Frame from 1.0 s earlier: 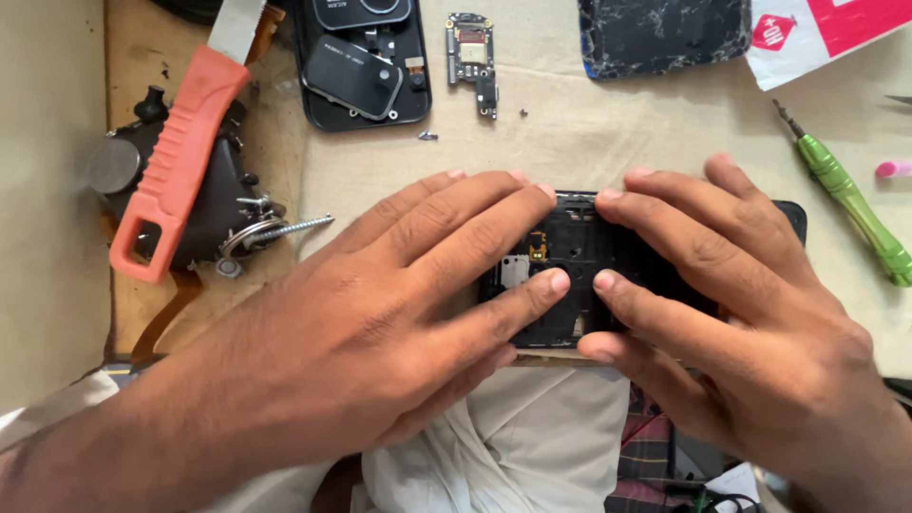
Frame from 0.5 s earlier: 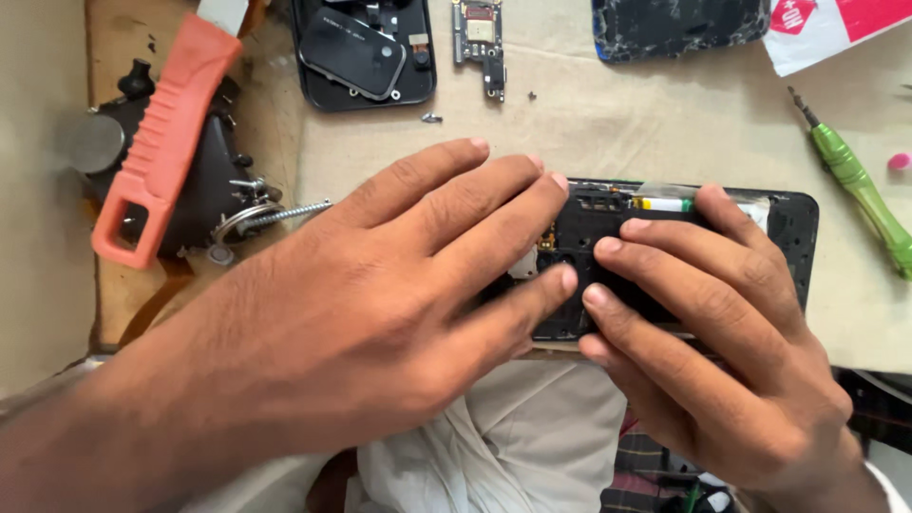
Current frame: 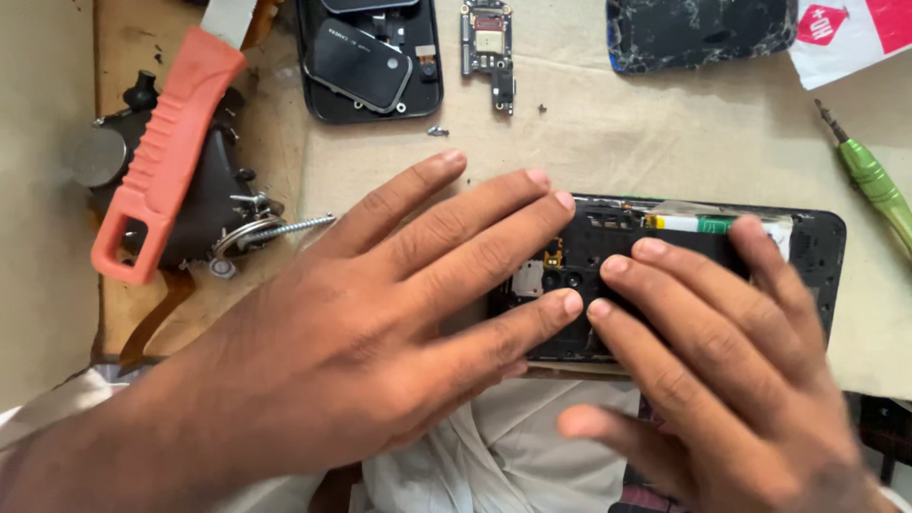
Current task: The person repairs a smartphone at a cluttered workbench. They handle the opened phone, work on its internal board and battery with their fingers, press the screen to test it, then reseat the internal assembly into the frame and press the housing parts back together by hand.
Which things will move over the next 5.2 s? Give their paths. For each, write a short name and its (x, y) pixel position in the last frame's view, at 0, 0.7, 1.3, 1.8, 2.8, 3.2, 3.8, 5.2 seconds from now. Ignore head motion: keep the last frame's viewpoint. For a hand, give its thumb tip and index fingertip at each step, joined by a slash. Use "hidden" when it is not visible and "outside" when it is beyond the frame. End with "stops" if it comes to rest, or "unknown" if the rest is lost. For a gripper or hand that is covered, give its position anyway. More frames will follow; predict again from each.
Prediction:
opened black smartphone: (664, 285) (667, 282) (670, 281) (667, 285) (663, 282) (668, 293) (656, 286) (542, 332)
left hand: (520, 379)/(562, 297) (479, 395)/(543, 301) (475, 367)/(518, 296) (508, 374)/(541, 244) (536, 359)/(530, 249) (522, 372)/(580, 206) (522, 507)/(543, 317) (538, 309)/(570, 221)
right hand: (567, 411)/(601, 310) (564, 423)/(590, 319) (534, 392)/(576, 307) (577, 377)/(605, 277) (559, 352)/(582, 305) (662, 376)/(727, 274) (594, 377)/(563, 349) (604, 331)/(764, 123)

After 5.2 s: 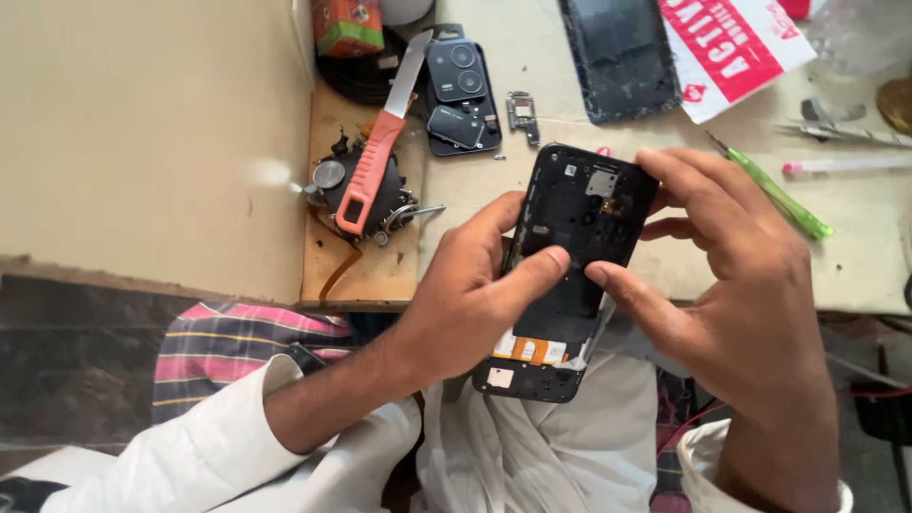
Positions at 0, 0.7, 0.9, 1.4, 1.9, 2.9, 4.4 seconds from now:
opened black smartphone: (566, 274) (556, 270) (555, 272) (557, 275) (559, 277) (545, 299) (422, 382)
left hand: (562, 260)/(572, 216) (552, 262)/(561, 214) (554, 259)/(559, 216) (553, 259)/(562, 216) (553, 262)/(554, 230) (548, 245)/(557, 227) (388, 318)/(411, 210)
right hand: (600, 268)/(646, 149) (593, 239)/(617, 149) (594, 236)/(622, 155) (604, 229)/(636, 164) (599, 244)/(631, 158) (581, 248)/(589, 186) outside

